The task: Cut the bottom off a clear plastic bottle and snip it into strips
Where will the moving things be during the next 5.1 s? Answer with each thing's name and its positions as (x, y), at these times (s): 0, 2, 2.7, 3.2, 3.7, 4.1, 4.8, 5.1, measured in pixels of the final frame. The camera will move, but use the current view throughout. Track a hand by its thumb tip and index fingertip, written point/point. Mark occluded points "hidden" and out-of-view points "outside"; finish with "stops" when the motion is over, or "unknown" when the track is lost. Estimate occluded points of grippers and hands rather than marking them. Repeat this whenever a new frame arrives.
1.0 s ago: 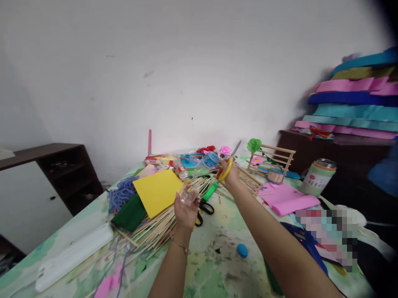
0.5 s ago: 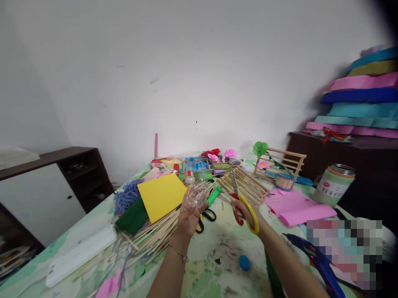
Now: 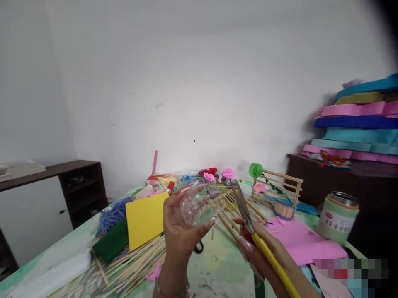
clear plastic bottle bottom: (201, 205) (226, 221) (229, 221) (227, 219) (231, 220) (227, 217) (220, 214) (226, 216)
scissors with yellow and red handles: (255, 236) (270, 250) (272, 241) (267, 245) (267, 245) (266, 245) stops
left hand: (213, 223)/(185, 194) (238, 248)/(211, 204) (241, 250)/(210, 200) (238, 249)/(212, 198) (243, 249)/(217, 199) (239, 246)/(212, 197) (227, 239)/(207, 191) (233, 242)/(213, 192)
right hand: (239, 235)/(232, 224) (257, 255)/(245, 221) (258, 244)/(246, 241) (255, 255)/(240, 223) (250, 246)/(239, 220) (248, 250)/(247, 243) (259, 248)/(243, 226) (257, 247)/(244, 235)

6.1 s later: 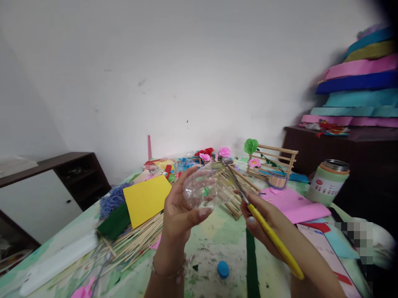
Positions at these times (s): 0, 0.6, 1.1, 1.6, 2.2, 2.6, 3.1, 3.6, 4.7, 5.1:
clear plastic bottle bottom: (205, 188) (212, 190) (206, 187) (204, 184) (205, 188) (206, 190) (208, 191) (209, 192) (208, 198) (210, 190)
scissors with yellow and red handles: (253, 210) (252, 211) (253, 208) (255, 202) (250, 210) (247, 210) (249, 208) (250, 207) (252, 205) (267, 194)
left hand: (209, 210)/(195, 169) (218, 211)/(202, 170) (210, 208)/(197, 169) (199, 190)/(203, 167) (189, 173)/(213, 183) (191, 173)/(213, 183) (193, 173)/(216, 189) (196, 172)/(219, 186) (197, 174)/(221, 193) (203, 183)/(213, 179)
right hand: (240, 215)/(235, 194) (235, 218)/(236, 211) (239, 212)/(238, 207) (237, 206)/(242, 206) (235, 214)/(235, 183) (233, 212)/(234, 187) (234, 211)/(237, 182) (236, 211)/(240, 186) (238, 205)/(240, 184) (256, 190)/(246, 178)

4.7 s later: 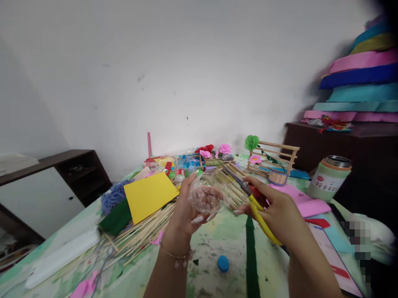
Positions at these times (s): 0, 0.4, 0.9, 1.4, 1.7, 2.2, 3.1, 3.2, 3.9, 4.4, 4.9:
clear plastic bottle bottom: (208, 195) (210, 186) (211, 177) (212, 177) (203, 174) (201, 175) (215, 181) (215, 182) (200, 177) (197, 178) (201, 180)
scissors with yellow and red handles: (252, 201) (268, 190) (257, 201) (259, 206) (267, 197) (260, 198) (251, 203) (251, 202) (250, 195) (237, 208) (236, 209)
left hand: (197, 171)/(222, 190) (203, 180)/(213, 175) (217, 194)/(200, 165) (216, 193)/(200, 165) (190, 170)/(202, 170) (210, 187)/(189, 166) (216, 194)/(204, 166) (216, 195)/(204, 166) (206, 185)/(186, 165) (194, 181)/(187, 173) (194, 184)/(196, 179)
right hand: (238, 202)/(241, 181) (257, 186)/(247, 174) (243, 210)/(236, 183) (246, 217)/(236, 191) (252, 201)/(245, 180) (246, 200)/(243, 195) (234, 205)/(239, 206) unknown

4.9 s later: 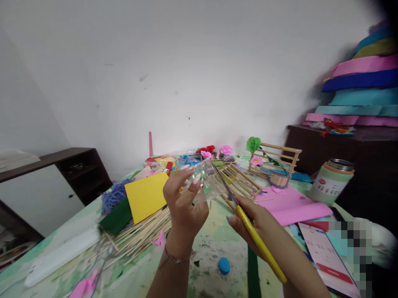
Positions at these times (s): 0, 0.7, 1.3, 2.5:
scissors with yellow and red handles: (240, 211) (243, 207) (246, 208) (250, 200)
left hand: (198, 184)/(202, 180) (201, 185)/(197, 180) (208, 187)/(202, 183) (206, 185)/(195, 180)
right hand: (224, 215)/(224, 208) (228, 215)/(228, 199) (229, 214)/(237, 214) (234, 204)/(236, 185)

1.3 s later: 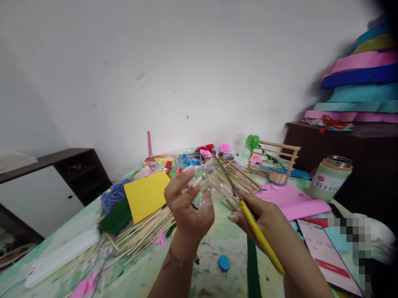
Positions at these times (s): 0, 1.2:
clear plastic bottle bottom: (210, 183) (202, 182)
scissors with yellow and red handles: (244, 207) (248, 198)
right hand: (228, 213)/(236, 212) (233, 202)/(235, 183)

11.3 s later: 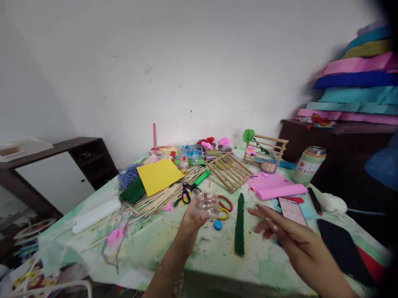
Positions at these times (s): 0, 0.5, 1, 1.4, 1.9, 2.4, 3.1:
clear plastic bottle bottom: (207, 206) (200, 219) (195, 230) (191, 238) (189, 237) (197, 231) (196, 241)
dark green paper strip: (239, 224) (239, 224) (239, 224) (237, 211) (171, 164) (156, 220) (156, 220)
right hand: (272, 228)/(258, 207) (270, 285)/(257, 279) (249, 259)/(248, 237) (243, 230)/(239, 227) (192, 187)/(185, 181) (211, 219)/(207, 222) (217, 258)/(211, 243)

